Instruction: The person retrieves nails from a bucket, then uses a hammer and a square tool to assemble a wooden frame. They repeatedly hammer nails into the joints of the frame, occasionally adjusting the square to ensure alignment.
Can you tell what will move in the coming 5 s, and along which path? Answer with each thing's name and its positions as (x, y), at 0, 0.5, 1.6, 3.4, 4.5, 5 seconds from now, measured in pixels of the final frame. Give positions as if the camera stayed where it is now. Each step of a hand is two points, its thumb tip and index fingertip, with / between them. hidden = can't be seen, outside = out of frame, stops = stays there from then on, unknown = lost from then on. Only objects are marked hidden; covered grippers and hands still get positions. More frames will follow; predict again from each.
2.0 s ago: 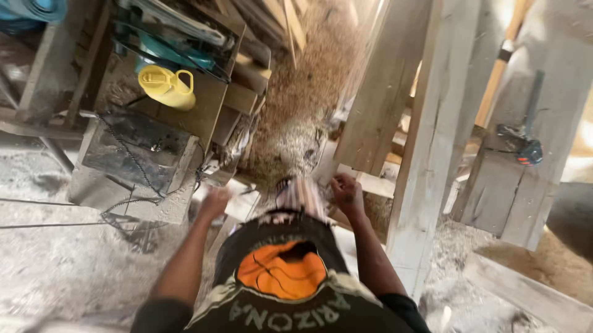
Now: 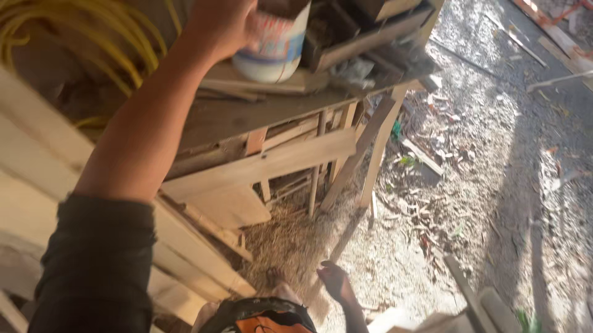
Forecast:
white and blue nail bucket: (271, 39) (290, 80) (311, 200) (306, 238) (292, 202) (284, 212)
brown rag: hidden (283, 102) (316, 197) hidden hidden hidden
small white-capped bottle: hidden hidden hidden (313, 240) (299, 200) hidden
left hand: (259, 39)/(251, 17) (256, 122)/(255, 123) (314, 221)/(326, 182) unknown
right hand: (320, 270)/(324, 263) (342, 213)/(333, 203) (350, 217)/(327, 188) (340, 245)/(319, 239) (323, 217)/(301, 205) (325, 221)/(298, 215)

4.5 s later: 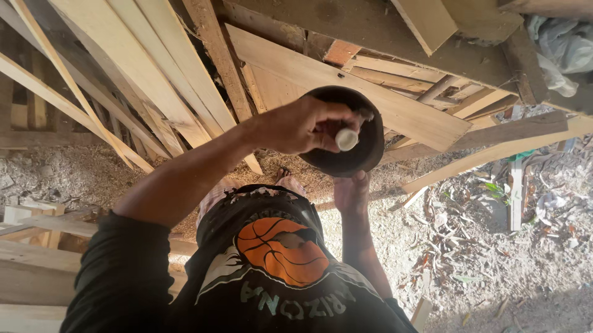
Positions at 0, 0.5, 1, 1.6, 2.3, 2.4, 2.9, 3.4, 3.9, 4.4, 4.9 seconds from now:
white and blue nail bucket: (343, 131) (323, 135) (254, 142) (50, 248) outside outside outside outside outside outside outside
right hand: (359, 174)/(350, 141) (358, 179)/(337, 149) (305, 168)/(279, 139) (81, 230)/(89, 193) outside outside outside outside outside outside outside

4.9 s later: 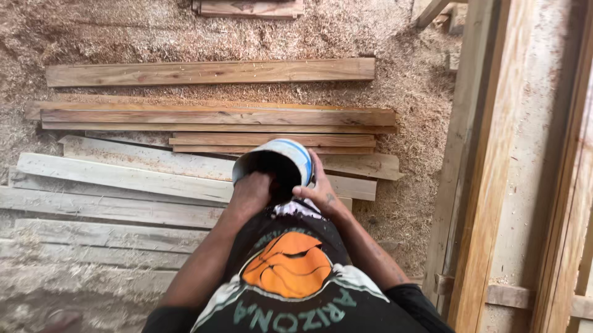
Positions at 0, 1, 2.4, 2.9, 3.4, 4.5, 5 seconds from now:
white and blue nail bucket: (275, 169) outside outside stops
left hand: (271, 185)/(273, 181) outside outside outside outside outside outside
right hand: (295, 190)/(309, 149) outside outside outside outside outside outside

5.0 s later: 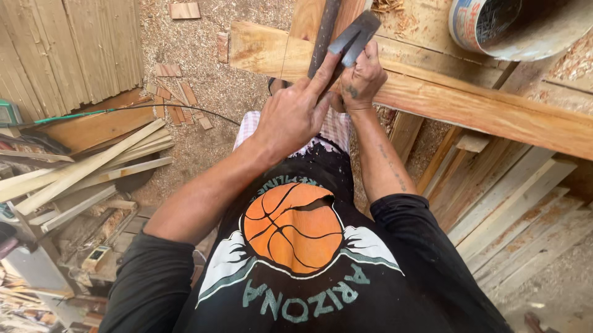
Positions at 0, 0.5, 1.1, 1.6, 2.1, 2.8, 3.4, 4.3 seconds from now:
claw hammer: (341, 56) (345, 63) (343, 52) (336, 66) (335, 62) (336, 77) (237, 69) (282, 15)
left hand: (328, 97)/(329, 49) (331, 96)/(334, 50) (330, 96)/(328, 53) (324, 105)/(328, 70) (321, 101)/(324, 68) (318, 113)/(330, 73) (253, 101)/(228, 67) (281, 72)/(258, 9)
right hand: (351, 49)/(347, 44) (378, 36)/(374, 32) (390, 45)/(383, 34) (397, 40)/(404, 20) (390, 33)/(389, 27) (385, 33)/(384, 25) (351, 33)/(351, 25) (310, 18)/(312, 14)

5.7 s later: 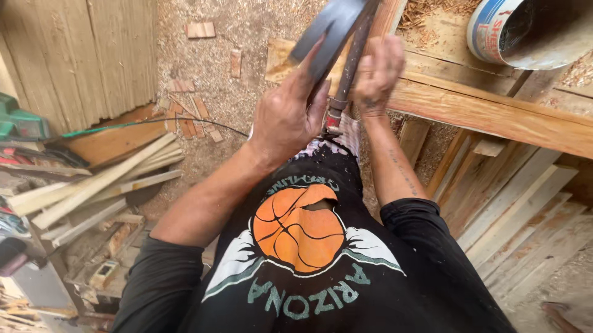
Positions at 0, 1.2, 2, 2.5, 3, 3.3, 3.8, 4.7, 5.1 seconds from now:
white and blue nail bucket: (530, 32) (530, 32) (530, 32) (530, 32) outside outside hidden hidden hidden
claw hammer: (324, 48) (316, 67) (319, 78) (273, 57) (271, 47) stops
left hand: (321, 89)/(307, 47) (308, 103)/(305, 66) (302, 101)/(299, 77) (272, 46)/(274, 17) (258, 193)/(245, 196) (269, 187)/(253, 190) (276, 216)/(273, 218) (47, 176)/(50, 180) unknown
right hand: (366, 50)/(367, 36) (375, 45)/(388, 25) (383, 44)/(393, 19) (403, 19)/(412, 11) outside outside outside (245, 92)/(254, 85) (248, 105)/(258, 95)

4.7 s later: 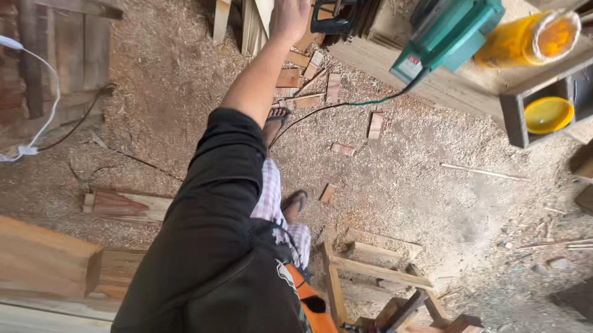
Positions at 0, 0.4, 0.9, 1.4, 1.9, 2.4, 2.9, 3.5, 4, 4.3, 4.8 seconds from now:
metal framing square: hidden hidden (309, 48) (308, 254) outside outside outside outside outside stops
right hand: (372, 283)/(373, 282) (365, 287)/(368, 287) (335, 296)/(340, 292) outside/(321, 332) outside outside outside outside outside outside outside

